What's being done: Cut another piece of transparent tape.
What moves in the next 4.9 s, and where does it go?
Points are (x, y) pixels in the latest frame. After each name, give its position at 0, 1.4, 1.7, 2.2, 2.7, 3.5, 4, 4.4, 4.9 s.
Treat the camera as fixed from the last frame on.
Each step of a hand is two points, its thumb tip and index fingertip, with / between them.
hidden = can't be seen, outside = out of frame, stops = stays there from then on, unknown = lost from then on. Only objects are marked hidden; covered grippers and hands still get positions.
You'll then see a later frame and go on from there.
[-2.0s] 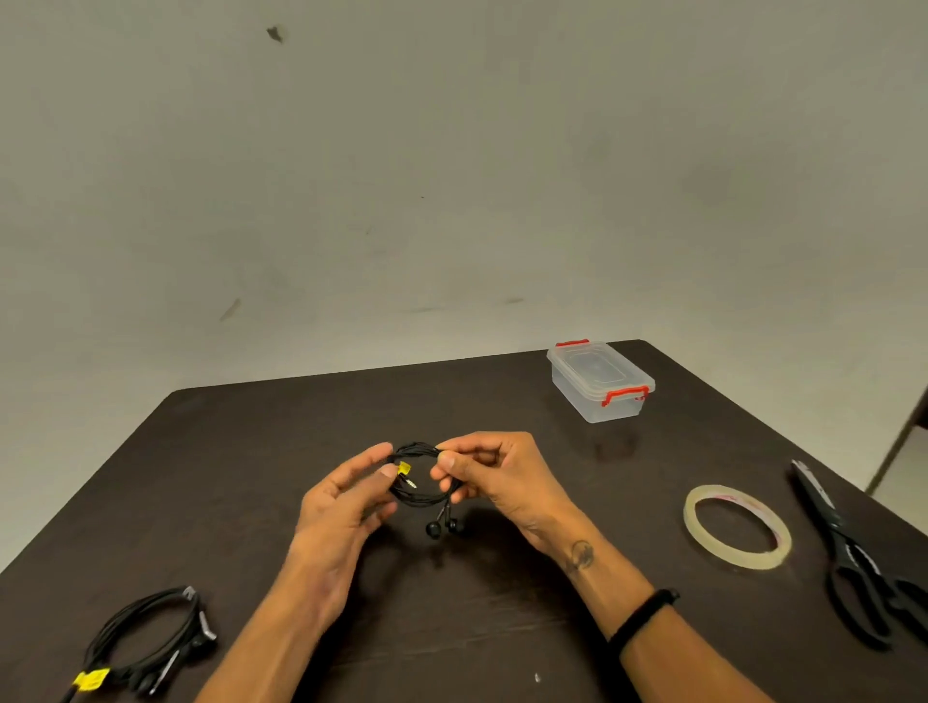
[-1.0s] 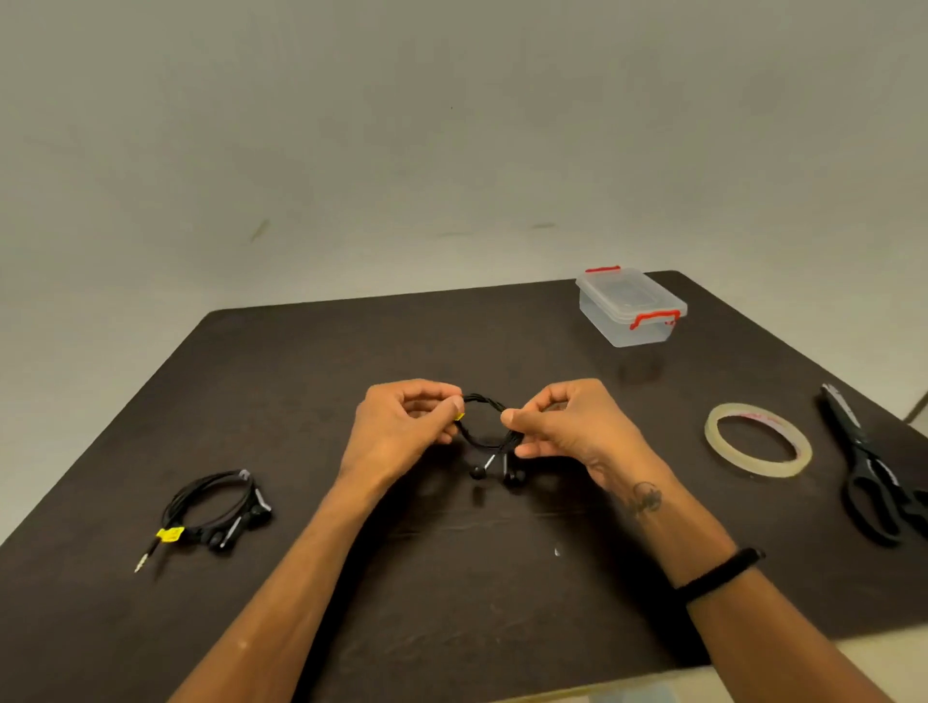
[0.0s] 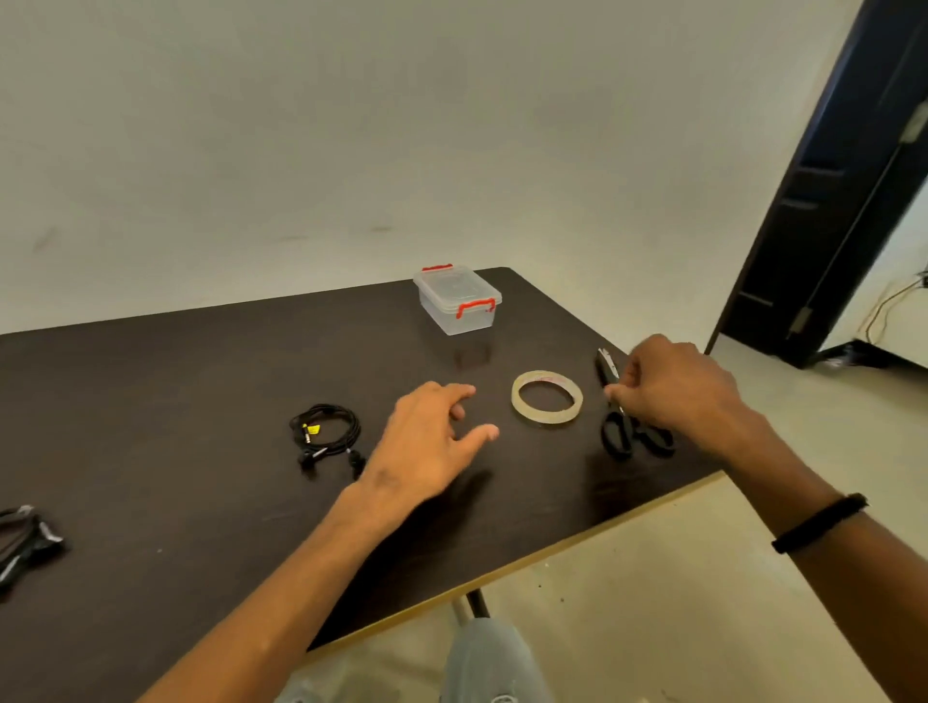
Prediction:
roll of transparent tape: (547, 397) (547, 397) (547, 397) (545, 398) (544, 391) (525, 393) (509, 386) stops
black scissors: (624, 413) (560, 354) (553, 353) (555, 356) (554, 365) (574, 381) stops
left hand: (494, 427)/(474, 386) (521, 404)/(509, 395) (514, 403)/(511, 398) (504, 405)/(506, 398) (511, 410)/(509, 373) (493, 403)/(498, 383) (488, 395)/(487, 375) (486, 392)/(479, 375) (489, 390)/(487, 377)
right hand: (598, 393)/(627, 391) (554, 376)/(583, 364) (557, 381)/(581, 365) (556, 379)/(580, 364) (556, 388)/(576, 374) (571, 387)/(588, 392) (491, 396)/(487, 377) (503, 392)/(501, 373) (498, 404)/(498, 382)

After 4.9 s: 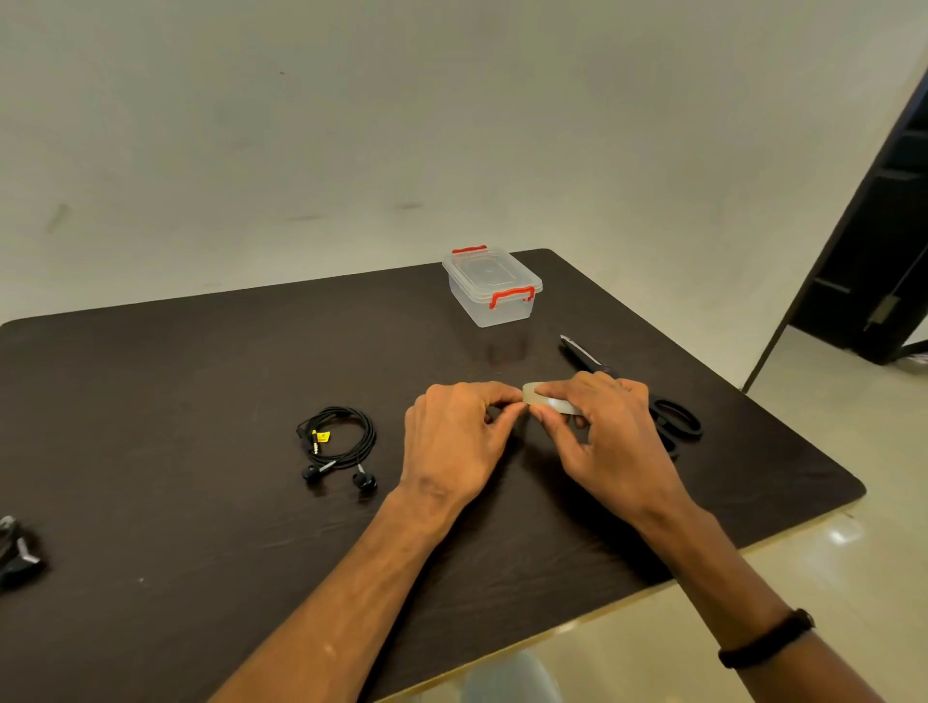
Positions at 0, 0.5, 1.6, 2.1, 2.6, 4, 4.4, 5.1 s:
roll of transparent tape: (558, 399) (555, 405) (552, 415) (563, 416) (557, 418) (570, 420) (587, 420) (587, 420)
black scissors: (626, 386) (626, 386) (626, 386) (626, 386) (626, 386) (626, 386) (624, 386) (696, 382)
left hand: (526, 400)/(525, 383) (519, 417)/(520, 415) (509, 418)/(528, 411) (523, 421)/(530, 420) (507, 423)/(529, 420) (493, 399)/(483, 408) (501, 422)/(499, 426) (504, 434)/(519, 390)
right hand: (538, 416)/(538, 389) (541, 424)/(536, 403) (556, 420)/(535, 404) (556, 424)/(536, 409) (556, 425)/(535, 409) (597, 450)/(597, 443) (662, 404)/(648, 389) (698, 383)/(687, 394)

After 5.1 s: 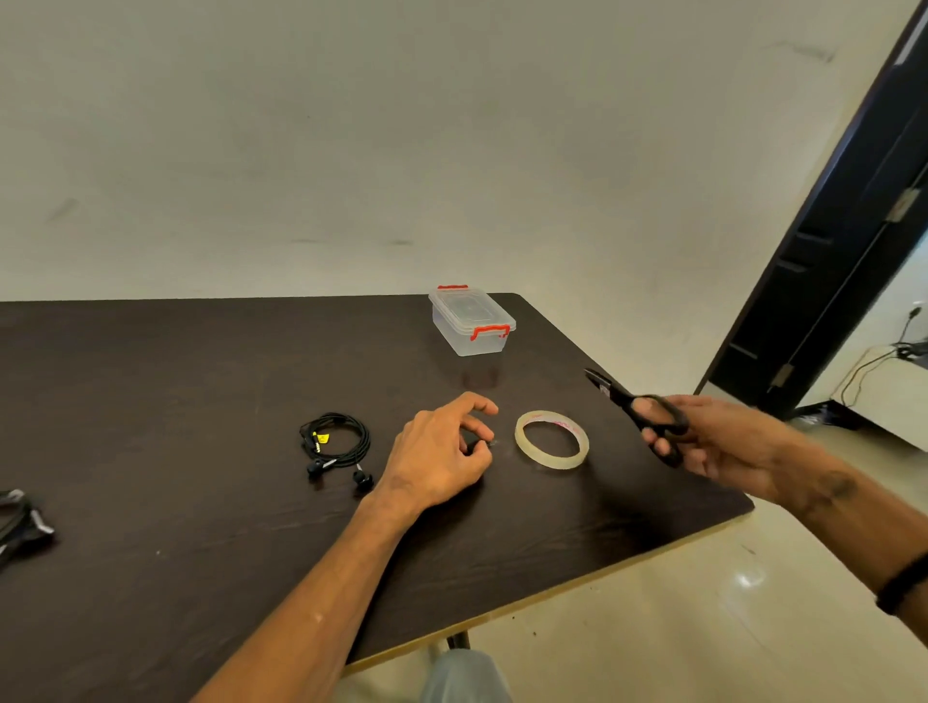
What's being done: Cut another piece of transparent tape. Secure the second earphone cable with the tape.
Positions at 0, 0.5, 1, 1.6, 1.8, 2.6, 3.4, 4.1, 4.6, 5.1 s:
roll of transparent tape: (551, 439) (551, 439) (551, 439) (541, 442) (544, 430) (541, 420) (539, 414) stops
black scissors: (638, 410) (570, 461) (563, 487) (592, 526) (619, 526) (696, 492) (628, 441) stops
small piece of transparent tape: hidden hidden hidden hidden hidden hidden (412, 426) (338, 384) (359, 386) (363, 401)
left hand: (485, 445)/(500, 409) (481, 440)/(496, 406) (473, 433)/(486, 404) (489, 420)/(521, 430) (510, 420)/(526, 427) (533, 407)/(522, 429) (405, 427)/(406, 435) (330, 380)/(333, 382) (345, 420)/(351, 401) (342, 403)/(348, 392)
right hand: (639, 412)/(630, 422) (587, 419)/(573, 488) (558, 476)/(553, 504) (611, 575)/(589, 509) (644, 586)/(617, 510) (716, 532)/(725, 497) (423, 443)/(421, 392) (344, 386)/(357, 383) (365, 391)/(364, 389) (370, 409)/(365, 411)

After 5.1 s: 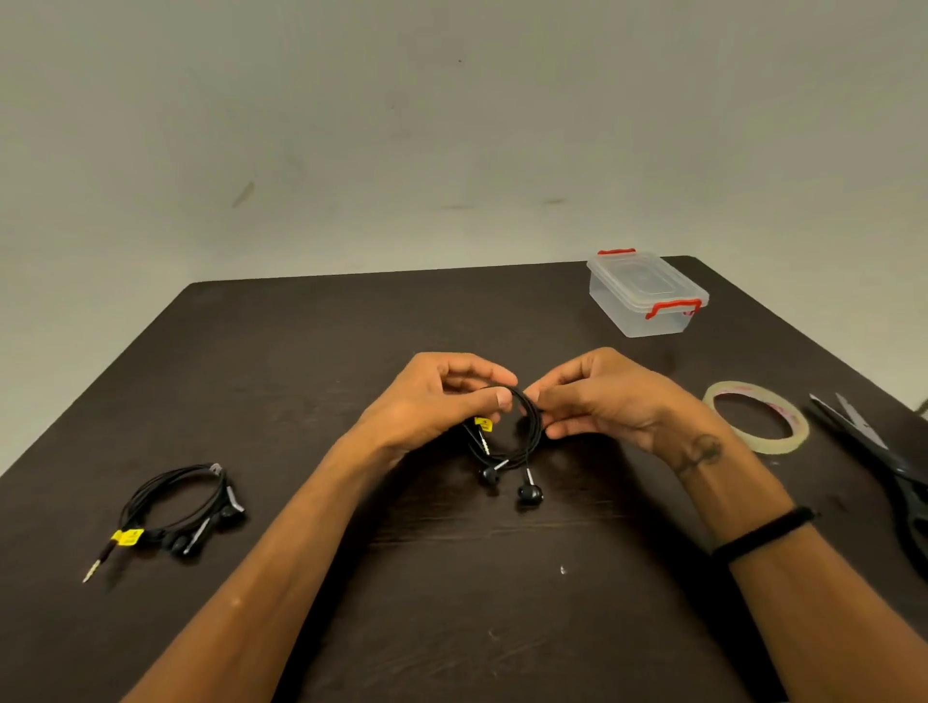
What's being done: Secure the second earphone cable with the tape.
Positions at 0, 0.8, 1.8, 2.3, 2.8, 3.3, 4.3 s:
black coiled earphones with yellow tag: (503, 431) (502, 423) (476, 370) (495, 381) (484, 372) (481, 378) (495, 383)
small piece of transparent tape: (523, 393) (527, 392) (500, 327) (513, 334) (494, 334) (499, 332) (504, 346)
left hand: (504, 397)/(510, 383) (513, 386)/(515, 384) (473, 335)/(473, 328) (489, 347)/(488, 335) (475, 339)/(473, 330) (477, 342)/(475, 331) (489, 348)/(488, 338)
right hand: (532, 403)/(526, 405) (539, 400)/(517, 409) (538, 308)/(491, 340) (531, 316)/(508, 343) (505, 330)/(490, 344) (512, 329)/(509, 334) (501, 357)/(516, 348)

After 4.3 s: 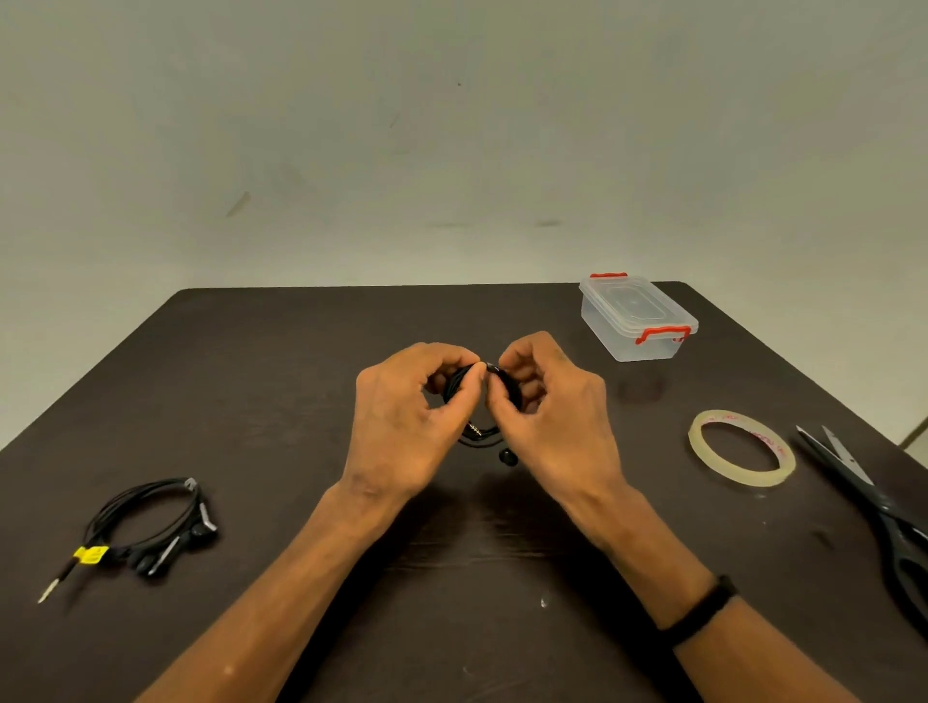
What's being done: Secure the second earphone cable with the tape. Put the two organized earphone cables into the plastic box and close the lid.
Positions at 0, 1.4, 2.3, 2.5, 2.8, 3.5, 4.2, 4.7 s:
black coiled earphones with yellow tag: (481, 406) (477, 406) (446, 410) (354, 411) (210, 423) (210, 443) stops
clear plastic box with red latches: (637, 326) (637, 326) (637, 326) (637, 326) (637, 326) (637, 326) (628, 329) (535, 387)
clear plastic lid: (638, 306) (638, 306) (638, 306) (638, 306) (638, 306) (638, 306) (632, 305) (538, 359)
small piece of transparent tape: (492, 368) (487, 366) (447, 373) (344, 380) (188, 403) hidden hidden hidden
left hand: (477, 370)/(475, 360) (472, 366)/(475, 362) (429, 367)/(430, 365) (325, 387)/(326, 399) (151, 406)/(153, 418) (357, 343)/(357, 349) (607, 324)/(600, 321) (484, 313)/(470, 326)
right hand: (489, 379)/(504, 370) (498, 374)/(510, 350) (464, 408)/(472, 387) (376, 399)/(389, 387) (230, 410)/(229, 407) (438, 336)/(455, 351) (652, 315)/(656, 339) (612, 365)/(607, 391)

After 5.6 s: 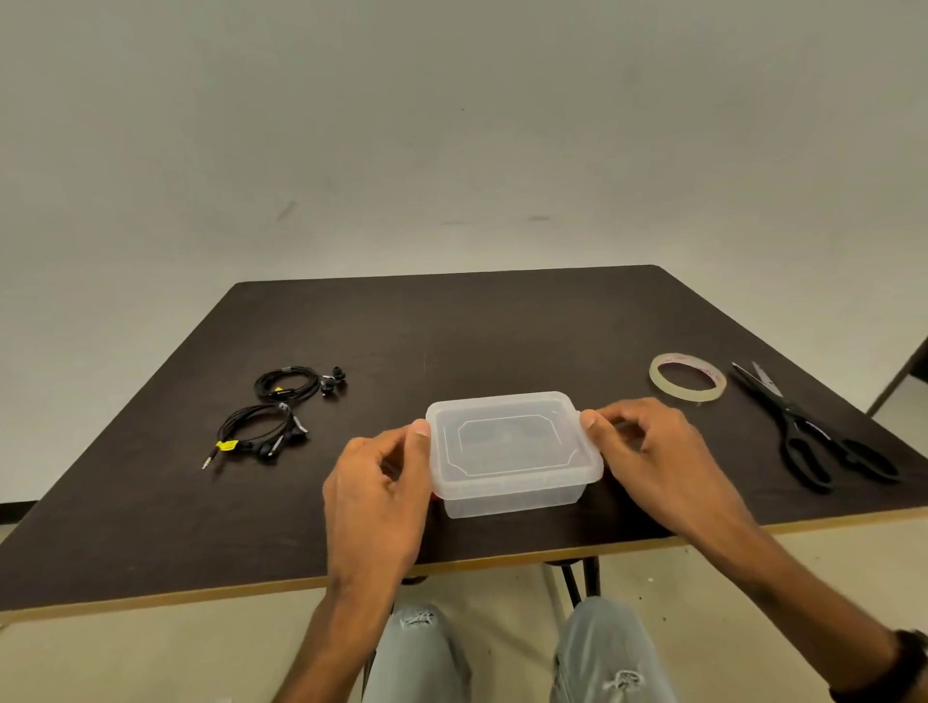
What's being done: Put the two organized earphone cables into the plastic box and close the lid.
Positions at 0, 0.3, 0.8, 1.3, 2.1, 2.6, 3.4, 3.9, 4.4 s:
black coiled earphones with yellow tag: (290, 384) (290, 384) (290, 384) (290, 384) (286, 384) (289, 384) (390, 271) (527, 336) (512, 351)
black coiled earphones with yellow tag: (258, 431) (258, 431) (258, 431) (258, 431) (259, 427) (251, 426) (342, 308) (528, 422) (526, 446)
clear plastic lid: (512, 441) (513, 425) (483, 318) (469, 361) stops
left hand: (418, 420)/(435, 443) (443, 398)/(471, 428) (404, 278)/(427, 320) (390, 364)/(378, 365) (245, 440)/(249, 432) (243, 434)/(240, 426) (324, 314)/(313, 312) (512, 434)/(506, 415) (516, 444)/(512, 426)
right hand: (588, 414)/(585, 419) (582, 409)/(578, 405) (560, 276)/(544, 314) (500, 340)/(505, 340) (300, 393)/(276, 362) (296, 393)/(291, 387) (395, 287)/(385, 271) (538, 353)/(533, 334) (528, 368)/(527, 345)

